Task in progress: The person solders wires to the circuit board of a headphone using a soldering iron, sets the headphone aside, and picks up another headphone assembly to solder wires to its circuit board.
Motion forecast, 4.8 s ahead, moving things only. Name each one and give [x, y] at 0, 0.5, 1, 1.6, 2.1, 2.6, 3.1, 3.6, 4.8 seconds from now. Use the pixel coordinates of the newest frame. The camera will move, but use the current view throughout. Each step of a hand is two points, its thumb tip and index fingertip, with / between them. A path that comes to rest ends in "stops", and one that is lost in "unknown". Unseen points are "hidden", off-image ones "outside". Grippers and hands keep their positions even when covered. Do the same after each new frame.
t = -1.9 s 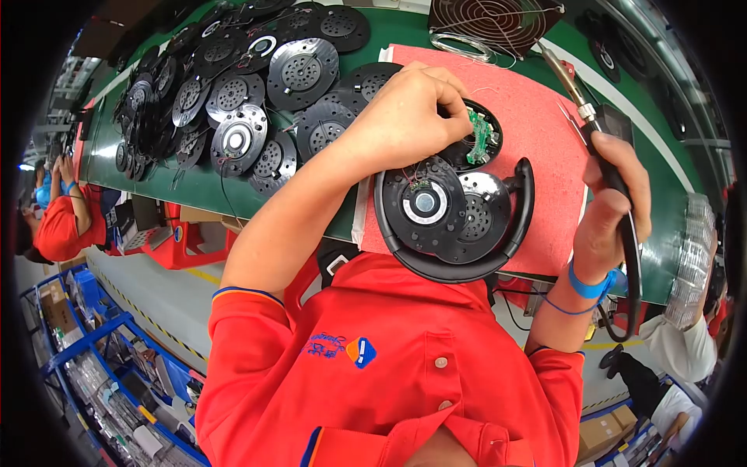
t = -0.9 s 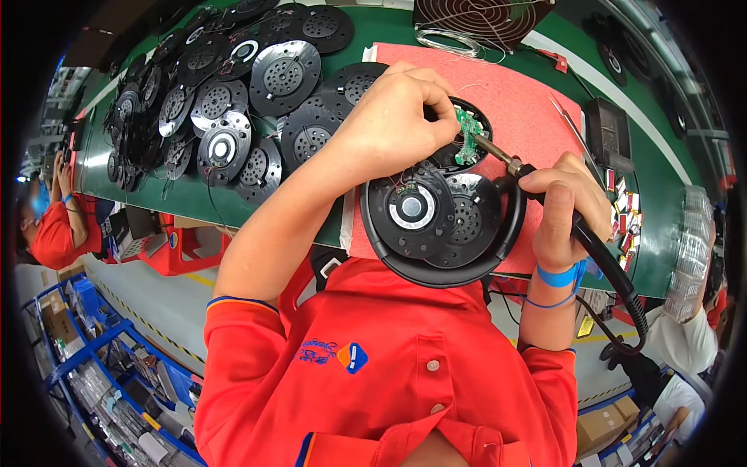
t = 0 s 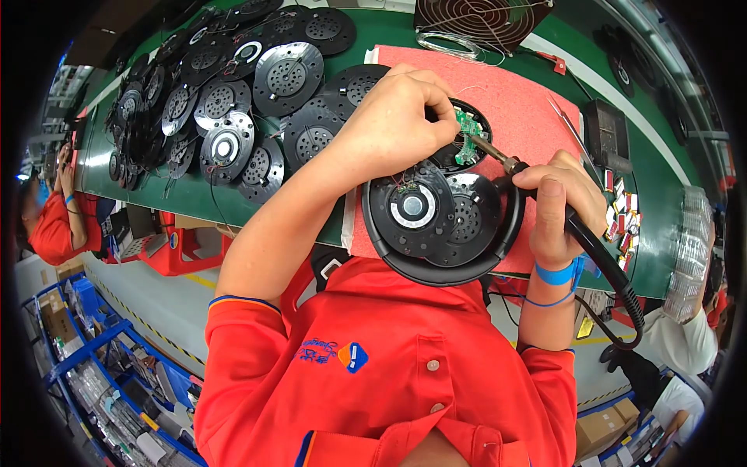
black-handled soldering iron: [525, 176] [528, 179] [527, 179] [538, 186] [538, 188] [551, 185] [563, 177] [593, 147] [574, 142]
metal tweezers: [567, 124] [567, 124] [567, 124] [567, 124] [567, 124] [567, 124] [567, 124] [567, 124] [526, 145]
right hand: [536, 172]/[525, 179] [537, 175]/[528, 184] [546, 177]/[530, 182] [554, 180]/[538, 185] [562, 187]/[538, 188] [574, 188]/[550, 186] [581, 177]/[557, 171] [587, 160]/[584, 142] [551, 159]/[558, 142]

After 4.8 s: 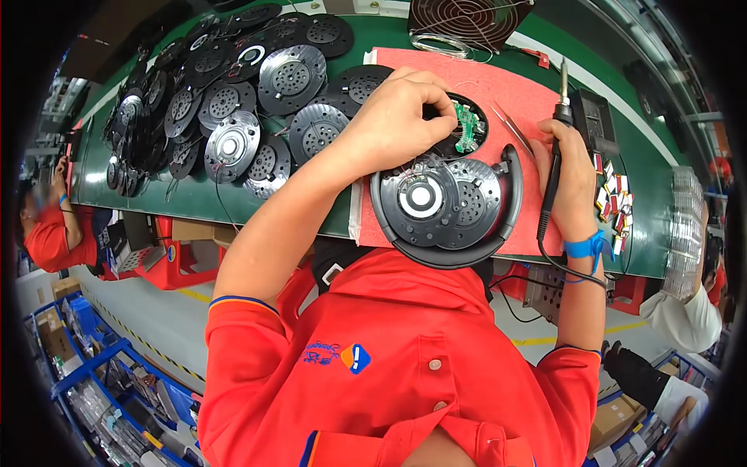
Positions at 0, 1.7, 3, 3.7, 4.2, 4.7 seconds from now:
black-handled soldering iron: [561, 126] [514, 124] [508, 120] [515, 114] [517, 120] [572, 129]
metal tweezers: [517, 133] [492, 131] [484, 129] [491, 127] [493, 130] [547, 133]
right hand: [542, 144]/[547, 127] [521, 154]/[508, 137] [519, 151]/[504, 132] [520, 144]/[509, 123] [523, 145]/[513, 138] [567, 147]/[564, 142]

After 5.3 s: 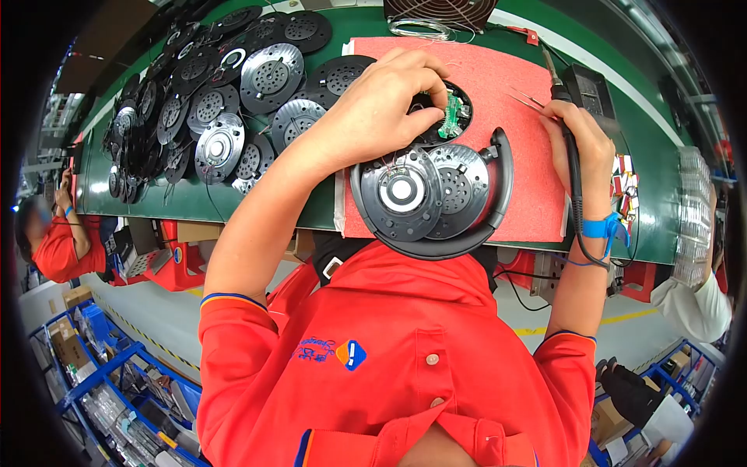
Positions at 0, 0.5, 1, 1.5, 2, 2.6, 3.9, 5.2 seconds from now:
black-handled soldering iron: [563, 103] [548, 141] [514, 146] [519, 149] [508, 148] stops
metal tweezers: [538, 107] [533, 112] [526, 117] stops
right hand: [552, 122]/[553, 111] [566, 166]/[548, 138] [534, 154]/[515, 147] [551, 159]/[524, 155] [529, 153]/[509, 150] [516, 152]/[508, 150] [518, 151]/[508, 151] [504, 150]/[502, 154]

